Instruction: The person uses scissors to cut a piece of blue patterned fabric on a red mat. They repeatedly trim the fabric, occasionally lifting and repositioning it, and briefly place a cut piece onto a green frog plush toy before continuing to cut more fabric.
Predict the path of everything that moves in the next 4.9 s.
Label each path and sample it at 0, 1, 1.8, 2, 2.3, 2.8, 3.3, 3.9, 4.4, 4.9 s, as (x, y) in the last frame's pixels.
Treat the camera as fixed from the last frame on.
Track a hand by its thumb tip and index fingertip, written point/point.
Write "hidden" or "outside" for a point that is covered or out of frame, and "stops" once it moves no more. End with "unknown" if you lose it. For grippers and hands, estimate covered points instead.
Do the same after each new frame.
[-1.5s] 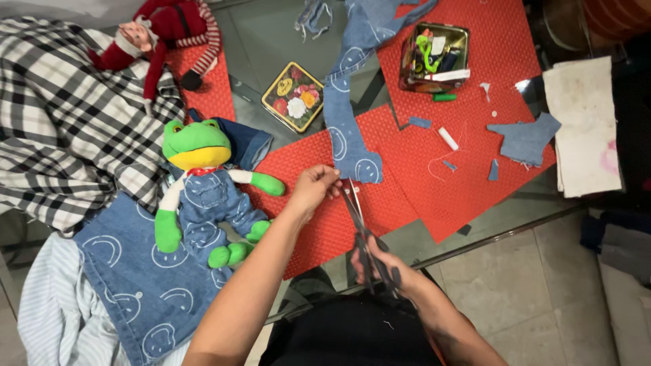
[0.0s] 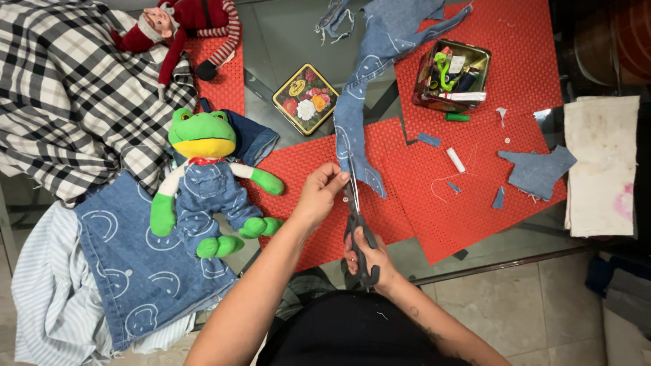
black-handled scissors: (357, 221) (360, 210) (362, 206) (364, 204) (365, 204) (365, 205) (366, 204) (370, 206) (371, 208) (368, 213)
long smiley-print denim remnant: (354, 89) (359, 89) (362, 87) (362, 86) (365, 85) (366, 82) (368, 80) (370, 79) (376, 80) (378, 80)
left hand: (347, 174)/(347, 182) (349, 173)/(349, 183) (351, 174)/(349, 182) (350, 174)/(348, 182) (344, 170)/(345, 175) (356, 164)/(352, 177) (347, 168)/(350, 175) (360, 170)/(363, 185) (365, 177)/(367, 190) (359, 153)/(358, 170)
right hand: (359, 229)/(349, 247) (372, 222)/(348, 241) (374, 217)/(348, 237) (379, 217)/(344, 237) (381, 217)/(346, 237) (378, 218)/(347, 236) (380, 218)/(348, 235) (378, 220)/(352, 238) (378, 217)/(352, 234) (373, 224)/(353, 238)

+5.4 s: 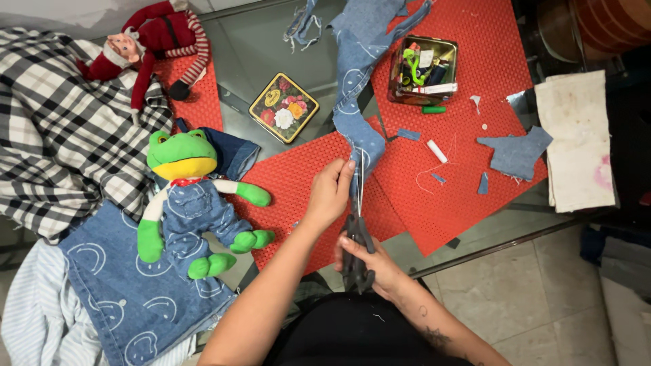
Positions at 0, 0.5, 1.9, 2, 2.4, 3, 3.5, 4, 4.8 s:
black-handled scissors: (357, 222) (367, 215) (363, 216) (363, 215) (370, 220) (373, 218) (368, 220) (366, 217) (364, 216)
long smiley-print denim remnant: (352, 86) (359, 86) (365, 77) (364, 78) (360, 85) (357, 83) stops
left hand: (352, 163)/(345, 177) (361, 171)/(352, 184) (359, 167)/(354, 182) (357, 168)/(354, 182) (362, 172)/(359, 180) (361, 169)/(357, 181) (359, 166)/(355, 180) stops
right hand: (347, 238)/(340, 242) (375, 221)/(348, 241) (350, 232)/(346, 237) (349, 235)/(348, 238) (365, 239)/(357, 237) (389, 239)/(357, 244) (376, 239)/(356, 249) (378, 234)/(352, 245) (371, 232)/(352, 245)

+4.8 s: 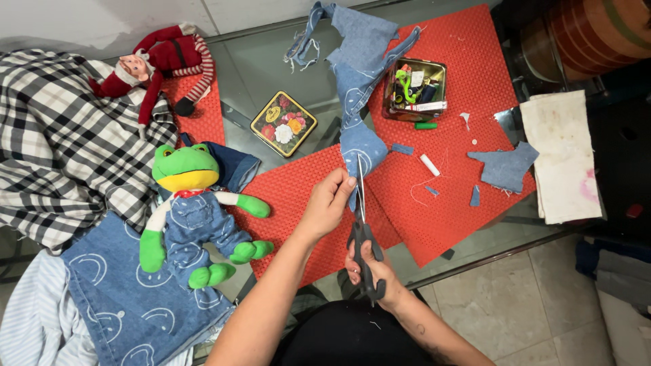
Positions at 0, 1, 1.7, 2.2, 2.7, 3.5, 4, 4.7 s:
left hand: (354, 180)/(348, 192) (352, 181)/(347, 193) (353, 183)/(346, 195) (352, 182)/(348, 197) (349, 174)/(347, 191) (341, 166)/(360, 166) (343, 175)/(353, 187) (354, 184)/(351, 187)
right hand: (369, 240)/(351, 254) (372, 237)/(350, 251) (367, 236)/(347, 250) (364, 240)/(352, 255) (368, 240)/(346, 250) (394, 243)/(352, 263) (388, 243)/(349, 256) (357, 263)/(356, 259)

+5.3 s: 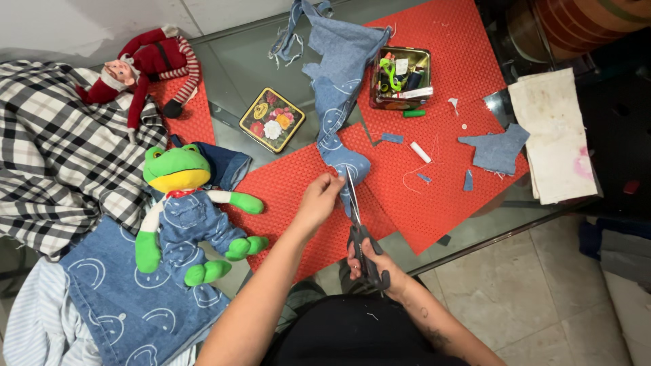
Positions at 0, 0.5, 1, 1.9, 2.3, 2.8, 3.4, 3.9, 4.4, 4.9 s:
black-handled scissors: (358, 229) (357, 223) (351, 222) (348, 225) (348, 224) (350, 226) (348, 223) stops
left hand: (341, 179)/(340, 193) (345, 179)/(342, 191) (335, 175)/(335, 191) (328, 172)/(328, 188) (329, 173)/(329, 189) (329, 173)/(330, 190) (331, 175)/(329, 192) (330, 177)/(329, 194) (319, 166)/(323, 179) (321, 166)/(319, 179)
right hand: (367, 238)/(352, 254) (367, 230)/(346, 248) (357, 237)/(347, 252) (355, 242)/(346, 257) (356, 241)/(340, 251) (361, 241)/(340, 252) (356, 240)/(343, 252) (353, 240)/(344, 249) (350, 240)/(338, 249) (350, 238)/(339, 253)

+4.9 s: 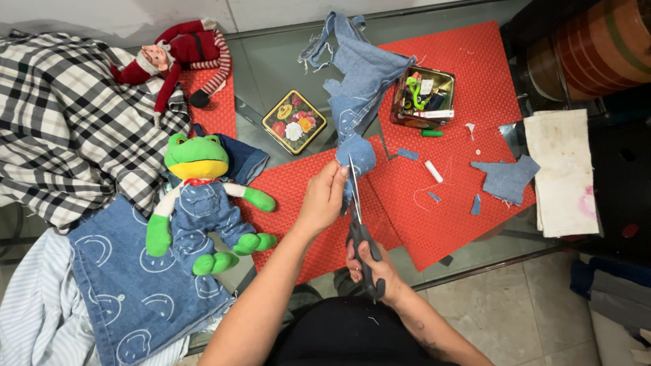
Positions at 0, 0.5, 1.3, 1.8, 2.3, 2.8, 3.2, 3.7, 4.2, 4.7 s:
black-handled scissors: (359, 227) (360, 225) (359, 223) (361, 221) (363, 226) (412, 201) (376, 153) (361, 144) (360, 214) (335, 221)
long smiley-print denim remnant: (354, 106) (356, 105) (357, 103) (358, 103) (358, 103) (360, 116) (356, 118) (340, 109) (330, 109) (336, 109)
left hand: (345, 169)/(340, 181) (349, 171)/(342, 183) (348, 171)/(344, 186) (350, 175)/(346, 187) (341, 171)/(342, 187) (331, 180)/(332, 186) (318, 181)/(326, 189) (314, 191)/(314, 199) (288, 172)/(292, 179) (285, 170)/(292, 175)
right hand: (365, 242)/(350, 256) (366, 240)/(347, 251) (362, 241)/(348, 250) (364, 237)/(347, 246) (372, 243)/(348, 248) (389, 219)/(390, 210) (347, 178)/(356, 169) (336, 174)/(347, 160) (382, 224)/(371, 239) (355, 228)/(343, 253)

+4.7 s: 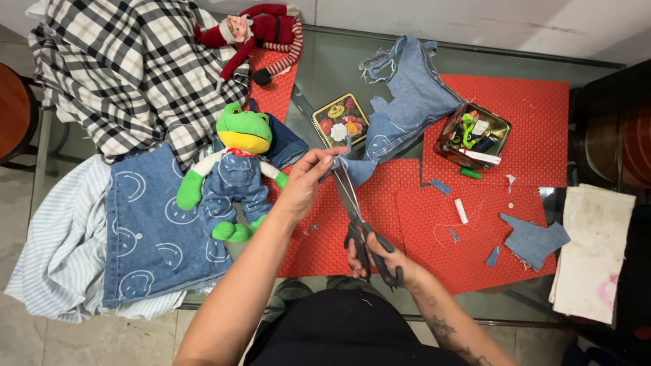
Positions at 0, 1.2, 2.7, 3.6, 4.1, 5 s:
black-handled scissors: (357, 221) (357, 199) (440, 221) stops
small narrow denim strip: hidden (340, 181) (292, 210) (245, 162) (248, 162) (273, 172)
green frog plush in overalls: (237, 172) (237, 172) (237, 172) (237, 172) (246, 189) (271, 193)
left hand: (327, 158)/(331, 164) (343, 164)/(346, 172) (291, 194)/(296, 196) (229, 154)/(225, 148) (239, 151)/(235, 150) (257, 165)/(255, 167)
right hand: (374, 233)/(353, 254) (379, 212)/(352, 237) (397, 231)/(410, 221) (261, 173)/(264, 166) (254, 176)/(262, 169) (283, 185)/(300, 159)

